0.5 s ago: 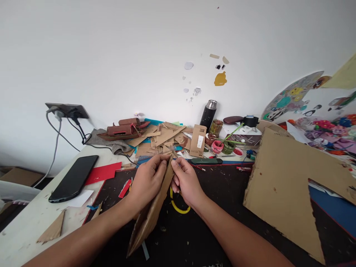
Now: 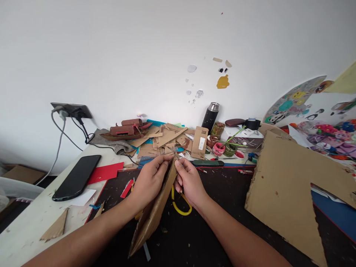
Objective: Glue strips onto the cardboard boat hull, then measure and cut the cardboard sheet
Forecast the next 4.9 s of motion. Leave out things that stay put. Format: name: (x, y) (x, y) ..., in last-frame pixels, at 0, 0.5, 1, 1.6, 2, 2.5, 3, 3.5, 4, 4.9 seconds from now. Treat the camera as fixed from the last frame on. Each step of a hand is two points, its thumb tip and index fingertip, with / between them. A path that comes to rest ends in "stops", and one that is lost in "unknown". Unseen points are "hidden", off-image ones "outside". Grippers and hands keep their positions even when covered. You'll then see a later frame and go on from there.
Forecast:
cardboard boat hull: (154, 208) (155, 205) (156, 204) (158, 202) (156, 203) (154, 204) (154, 202) (151, 197) (148, 195) (147, 198)
left hand: (170, 160)/(175, 159) (174, 160)/(177, 157) (176, 159)/(180, 156) (175, 159)/(182, 155) (179, 165)/(182, 155) (180, 166)/(181, 156) (179, 167)/(178, 158) (173, 162)/(171, 152) (170, 158)/(168, 149) (178, 171)/(178, 155)
right hand: (175, 159)/(177, 168) (176, 158)/(178, 168) (177, 158)/(179, 168) (177, 159)/(179, 167) (177, 158)/(179, 168) (175, 159)/(177, 168) (175, 159)/(176, 168) (176, 158)/(174, 166) (174, 158)/(170, 166) (183, 152)/(176, 158)

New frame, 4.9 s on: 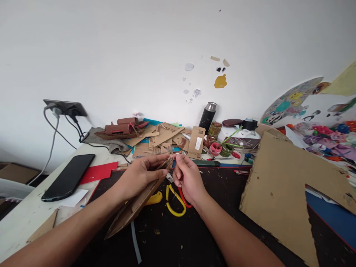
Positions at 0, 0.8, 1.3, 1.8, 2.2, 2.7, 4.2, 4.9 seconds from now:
cardboard boat hull: (140, 200) (136, 206) (136, 206) (138, 204) (136, 201) (135, 201) (134, 197) (135, 196)
left hand: (172, 171)/(173, 155) (172, 176)/(175, 161) (172, 176)/(175, 163) (173, 177)/(175, 162) (171, 175)/(173, 156) (169, 174)/(172, 155) (168, 169)/(169, 153) (167, 168)/(169, 152)
right hand: (177, 153)/(171, 159) (173, 157)/(172, 165) (173, 156)/(172, 166) (176, 155)/(174, 165) (178, 153)/(174, 163) (174, 156)/(176, 166) (169, 162)/(175, 170) (168, 162)/(173, 170)

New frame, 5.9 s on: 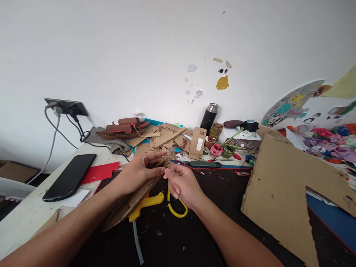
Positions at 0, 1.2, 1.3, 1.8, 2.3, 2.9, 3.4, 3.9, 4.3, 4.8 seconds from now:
cardboard boat hull: (137, 197) (150, 193) (149, 193) (150, 196) (151, 202) (150, 205) (147, 206) (147, 205) (155, 181) (133, 141)
left hand: (168, 167)/(169, 152) (166, 157)/(160, 141) (167, 157)/(162, 142) (156, 146)/(168, 151) (153, 144)/(161, 149) (153, 145)/(154, 152) (153, 146)/(154, 150) (150, 144)/(155, 148) (164, 156)/(170, 159) (137, 130)/(142, 135)
right hand: (166, 167)/(167, 178) (151, 181)/(153, 181) (152, 180)/(155, 183) (155, 181)/(155, 186) (154, 183)/(154, 190) (151, 185)/(152, 194) (149, 189)/(151, 194) (149, 189)/(151, 194) (163, 169)/(162, 176) (152, 183)/(152, 181)

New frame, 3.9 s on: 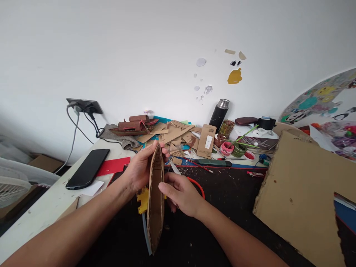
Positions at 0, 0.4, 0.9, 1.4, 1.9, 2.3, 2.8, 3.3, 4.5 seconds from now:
cardboard boat hull: (155, 199) (163, 176) (142, 137) (141, 138) (135, 135) (132, 145) (127, 143) (121, 145) (122, 146)
yellow hot glue gun: (144, 200) (144, 200) (144, 200) (140, 199) (145, 187) (176, 153) (181, 153) stops
left hand: (159, 140)/(164, 145) (173, 152)/(179, 155) (146, 126)/(151, 131) (145, 125)/(150, 131) (137, 122)/(145, 127) (145, 143)/(149, 140) (132, 142)/(142, 137) (129, 142)/(141, 138) (128, 140)/(140, 137)
right hand: (157, 184)/(160, 189) (171, 165)/(170, 172) (161, 178)/(161, 176) (150, 206)/(150, 188) (158, 193)/(156, 183) (183, 155)/(182, 164) (188, 152)/(178, 164) (182, 158)/(176, 172) (181, 156)/(179, 172)

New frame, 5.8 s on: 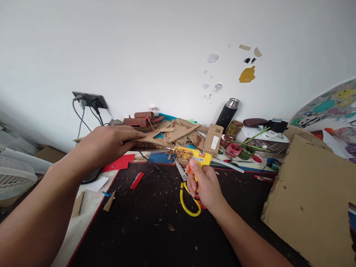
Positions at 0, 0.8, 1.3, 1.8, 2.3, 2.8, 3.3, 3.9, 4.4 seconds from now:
yellow hot glue gun: (196, 157) (197, 157) (197, 157) (196, 157) (197, 157) (197, 157) (196, 157) (196, 157) (167, 188)
right hand: (190, 157)/(186, 174) (190, 157)/(186, 174) (190, 156)/(186, 174) (190, 157)/(185, 174) (190, 157)/(186, 174) (190, 157)/(186, 174) (190, 157)/(186, 175) (189, 156)/(185, 174) (162, 191)/(166, 193)

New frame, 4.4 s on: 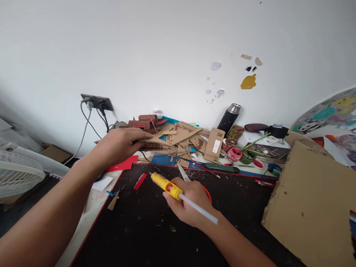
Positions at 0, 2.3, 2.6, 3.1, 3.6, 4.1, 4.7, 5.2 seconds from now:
cardboard boat hull: (140, 145) (154, 172) (154, 172) (158, 171) (165, 177) (167, 175) (163, 171) (163, 171)
yellow hot glue gun: (170, 188) (156, 208) stops
right hand: (165, 192)/(169, 194) (189, 163)/(189, 166) (190, 162)/(192, 168) (190, 162)/(193, 168) (183, 167)/(186, 174) (183, 167)/(186, 173) (192, 160)/(192, 169) (192, 162)/(190, 177)

